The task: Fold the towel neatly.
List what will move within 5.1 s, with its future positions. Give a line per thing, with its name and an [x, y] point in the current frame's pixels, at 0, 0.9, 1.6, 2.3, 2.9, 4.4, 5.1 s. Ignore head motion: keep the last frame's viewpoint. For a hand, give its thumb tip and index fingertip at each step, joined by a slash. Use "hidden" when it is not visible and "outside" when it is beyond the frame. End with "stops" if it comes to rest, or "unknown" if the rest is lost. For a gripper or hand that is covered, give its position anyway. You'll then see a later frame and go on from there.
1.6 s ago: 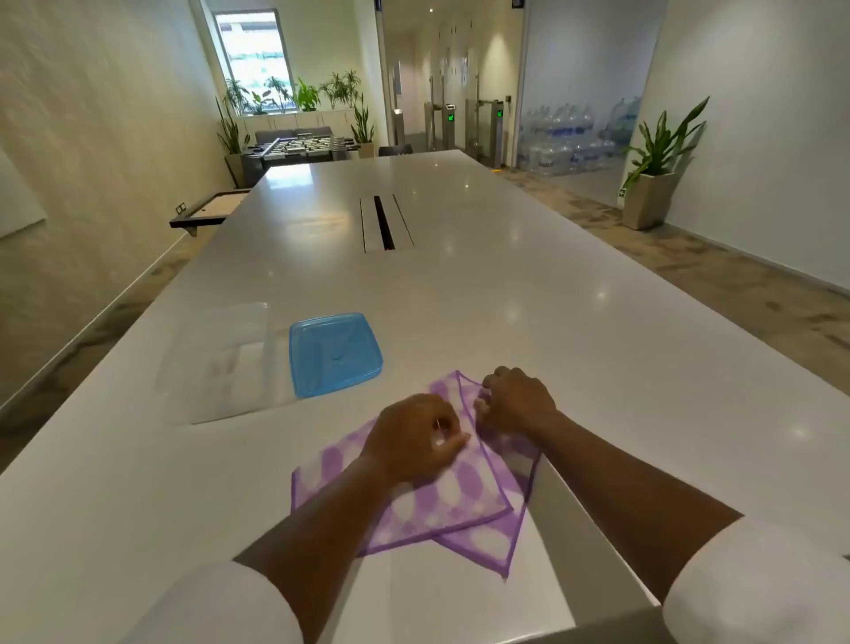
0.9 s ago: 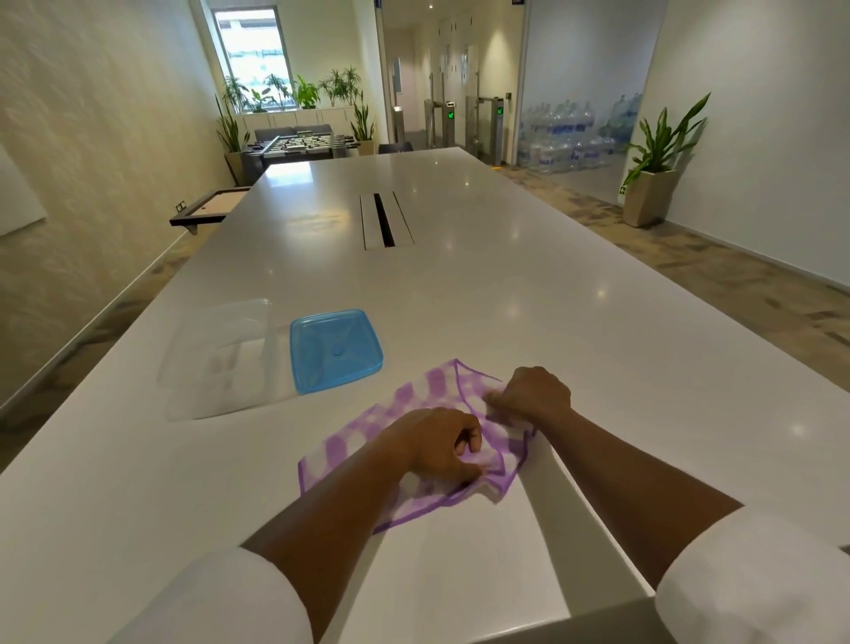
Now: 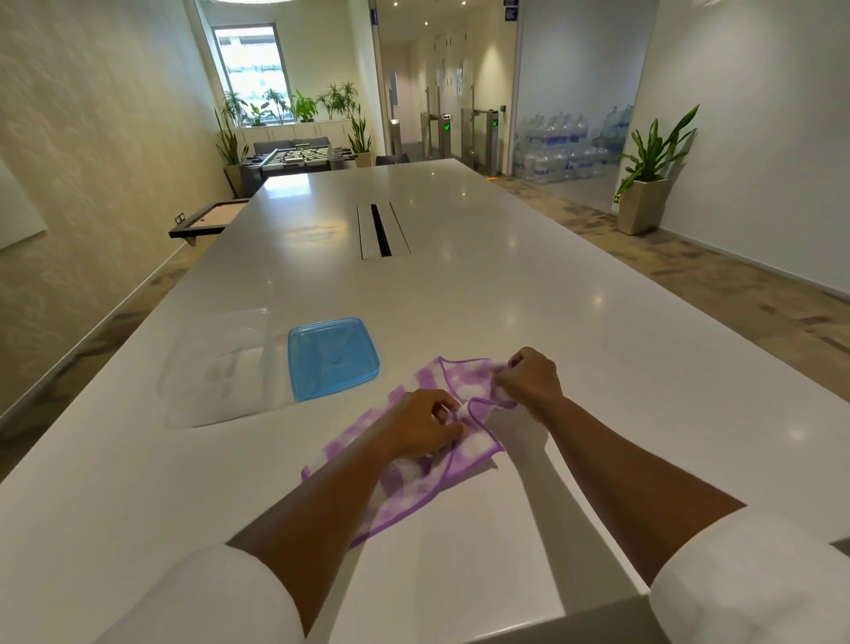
purple and white patterned towel: [422, 445] [440, 420] [435, 420] [431, 425] [414, 383] [435, 359] [447, 427]
left hand: [465, 421]/[460, 408] [399, 329]/[399, 323] [411, 321]/[407, 311] [411, 323]/[408, 315] [405, 271]/[413, 247] [366, 344]/[376, 338] [376, 454]/[385, 455]
right hand: [501, 377]/[507, 371] [449, 326]/[441, 332] [429, 316]/[430, 313] [440, 330]/[417, 329] [442, 329]/[431, 299] [485, 314]/[480, 321] [477, 408]/[486, 413]

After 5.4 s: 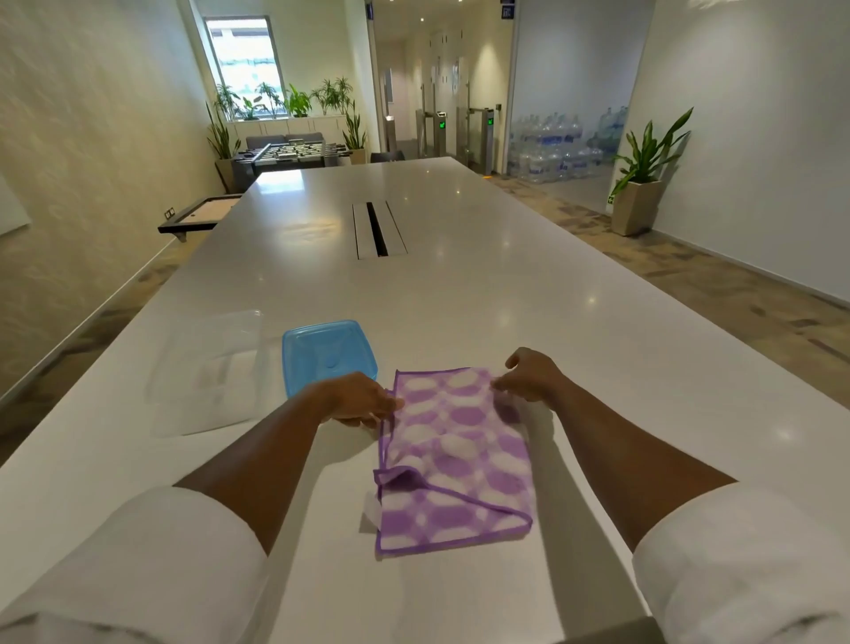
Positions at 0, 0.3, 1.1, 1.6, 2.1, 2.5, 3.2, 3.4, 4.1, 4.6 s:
purple and white patterned towel: [453, 458] [457, 457] [444, 445] [444, 425] [449, 418] [460, 413] [474, 404] [467, 412] [441, 418] [437, 421]
left hand: [404, 402]/[392, 413] [405, 392]/[396, 406] [376, 406]/[366, 403] [370, 391]/[365, 396] [387, 347]/[388, 344] [418, 337]/[415, 356] [447, 280]/[446, 284] [434, 302]/[425, 303] [377, 373]/[375, 371] [369, 382]/[367, 375]
right hand: [496, 386]/[507, 374] [492, 379]/[499, 359] [415, 481]/[391, 420] [446, 341]/[438, 354] [470, 327]/[467, 337] [502, 323]/[499, 331] [550, 303]/[559, 311] [526, 332]/[532, 328] [449, 455]/[452, 446] [441, 494]/[441, 482]

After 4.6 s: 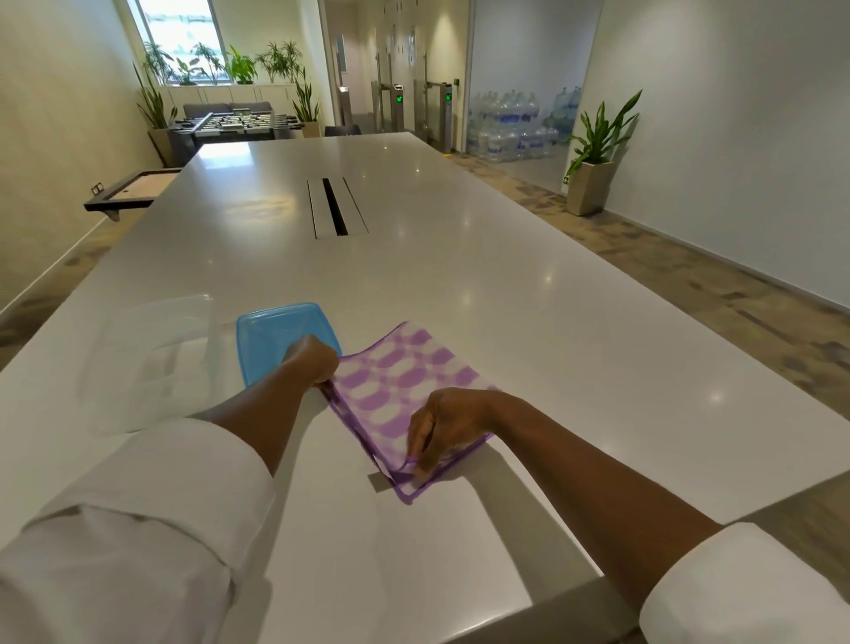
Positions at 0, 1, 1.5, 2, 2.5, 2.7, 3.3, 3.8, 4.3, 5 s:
purple and white patterned towel: [405, 402] [418, 405] [424, 411] [427, 410] [419, 389] [416, 389] [408, 366] [437, 398] [450, 397] [449, 401]
left hand: [333, 366]/[331, 359] [348, 369]/[351, 363] [423, 365]/[409, 336] [445, 388]/[425, 351] [450, 409]/[432, 402] [449, 439]/[423, 421] [417, 390]/[412, 371] [381, 380]/[384, 390] [401, 380]/[398, 386] [439, 356]/[424, 338]
right hand: [412, 476]/[412, 463] [414, 507]/[421, 489] [445, 422]/[461, 417] [472, 404]/[480, 390] [466, 450]/[458, 401] [477, 442]/[458, 404] [455, 344]/[451, 341] [467, 351]/[476, 359] [490, 350]/[501, 356] [473, 343]/[488, 338]

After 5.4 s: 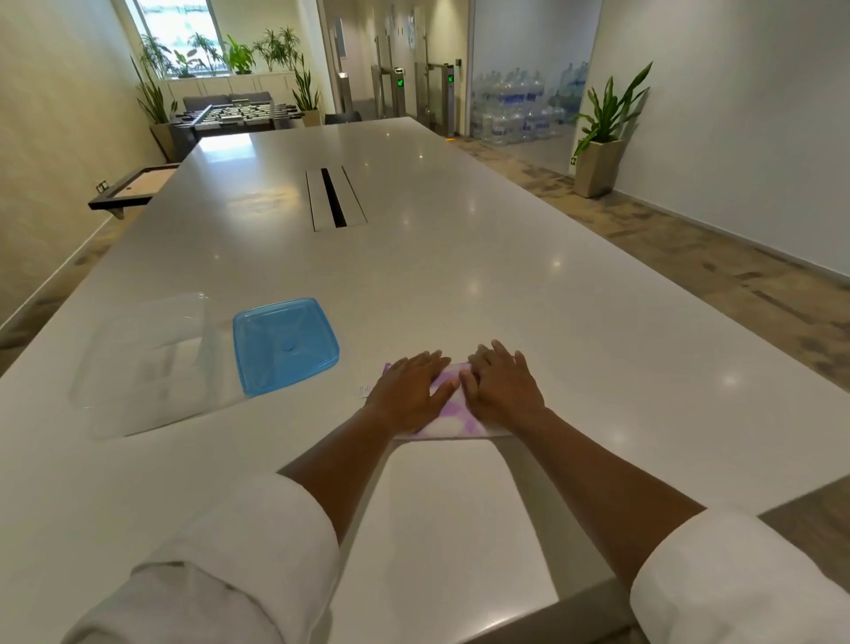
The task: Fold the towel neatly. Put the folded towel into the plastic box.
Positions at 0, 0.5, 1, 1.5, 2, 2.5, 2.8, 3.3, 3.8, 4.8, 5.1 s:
purple and white patterned towel: [452, 404] [454, 404] [465, 403] [463, 398] [457, 397] [436, 399] [417, 404] [416, 397] [424, 413] [424, 401] [412, 408]
left hand: [452, 377]/[446, 355] [457, 382]/[446, 355] [453, 374]/[442, 378] [440, 379]/[436, 385] [430, 391]/[420, 398] [426, 350]/[435, 385] [422, 326]/[437, 372] [397, 370]/[392, 341] [444, 337]/[435, 340] [414, 367]/[413, 350] [393, 353]/[406, 346]
right hand: [467, 369]/[472, 354] [470, 369]/[480, 354] [466, 368]/[504, 376] [471, 375]/[483, 374] [472, 379]/[485, 382] [441, 341]/[445, 355] [415, 358]/[416, 368] [430, 375]/[424, 364] [409, 381]/[432, 370] [425, 376]/[430, 355] [420, 390]/[425, 369]

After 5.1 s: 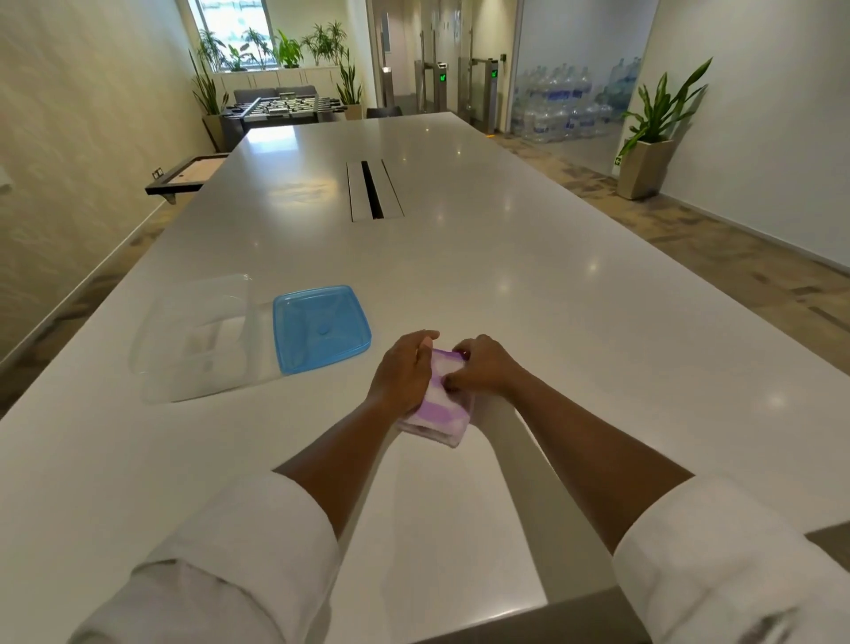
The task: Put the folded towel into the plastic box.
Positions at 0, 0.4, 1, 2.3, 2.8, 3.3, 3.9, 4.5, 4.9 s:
purple and white patterned towel: [438, 397] [419, 373] [341, 309] [153, 305] [164, 323] [177, 329] [191, 354] [202, 355] [202, 355]
left hand: [423, 342]/[437, 336] [397, 324]/[389, 327] [319, 288]/[333, 296] [136, 275]/[141, 273] [153, 299]/[145, 304] [172, 311]/[158, 315] [189, 341]/[182, 334] [245, 286]/[250, 287] [312, 308]/[301, 280]
right hand: [447, 380]/[454, 360] [435, 354]/[445, 343] [370, 312]/[364, 287] [199, 272]/[199, 269] [209, 286]/[216, 291] [217, 298]/[223, 302] [215, 322]/[214, 321] [293, 276]/[284, 277] [351, 303]/[352, 300]

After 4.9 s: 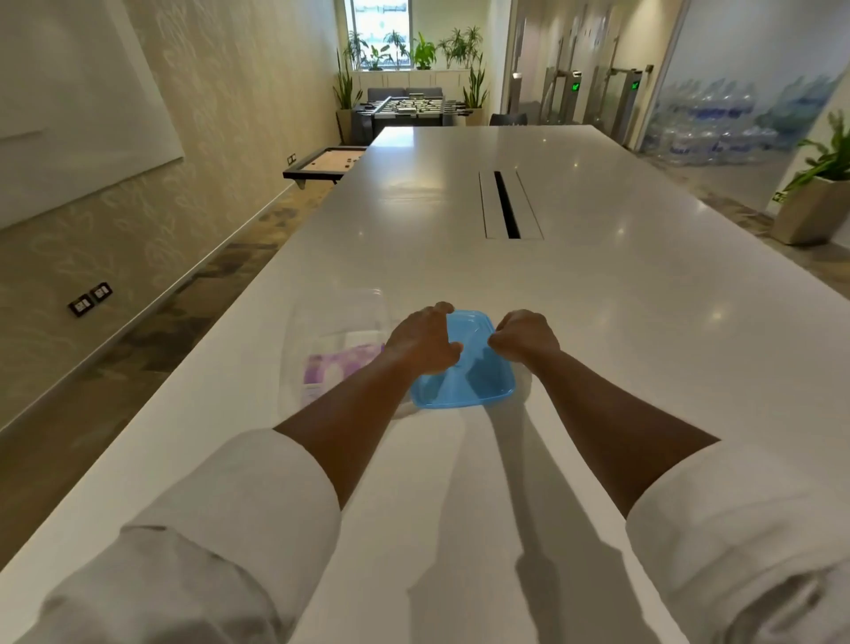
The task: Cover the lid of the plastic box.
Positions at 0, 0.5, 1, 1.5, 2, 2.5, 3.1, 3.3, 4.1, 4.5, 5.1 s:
purple and white patterned towel: [340, 372] [340, 372] [340, 372] [340, 372] [340, 372] [340, 372] [340, 372] [340, 372] [340, 372] [344, 386] [352, 395]
blue plastic lid: [461, 359] [460, 357] [464, 342] [434, 283] [377, 304] [344, 323] [335, 333] [333, 334] [339, 338] [341, 342] [344, 352]
clear plastic box: [336, 355] [336, 355] [336, 355] [336, 355] [336, 355] [336, 355] [336, 355] [336, 355] [336, 355] [343, 372] [351, 382]
left hand: [459, 342]/[449, 307] [460, 371]/[417, 335] [464, 337]/[434, 335] [420, 225]/[428, 277] [357, 271]/[364, 285] [303, 281]/[312, 304] [285, 308]/[285, 326] [285, 309]/[280, 321] [288, 318]/[287, 331] [285, 321]/[285, 338] [290, 303]/[288, 330]
right hand: [501, 343]/[498, 337] [516, 373]/[517, 370] [515, 350]/[503, 345] [444, 273]/[446, 262] [393, 288]/[402, 283] [392, 322]/[391, 335] [380, 316]/[390, 318] [378, 317]/[391, 314] [387, 321]/[389, 331] [388, 324]/[391, 334] [382, 318]/[390, 333]

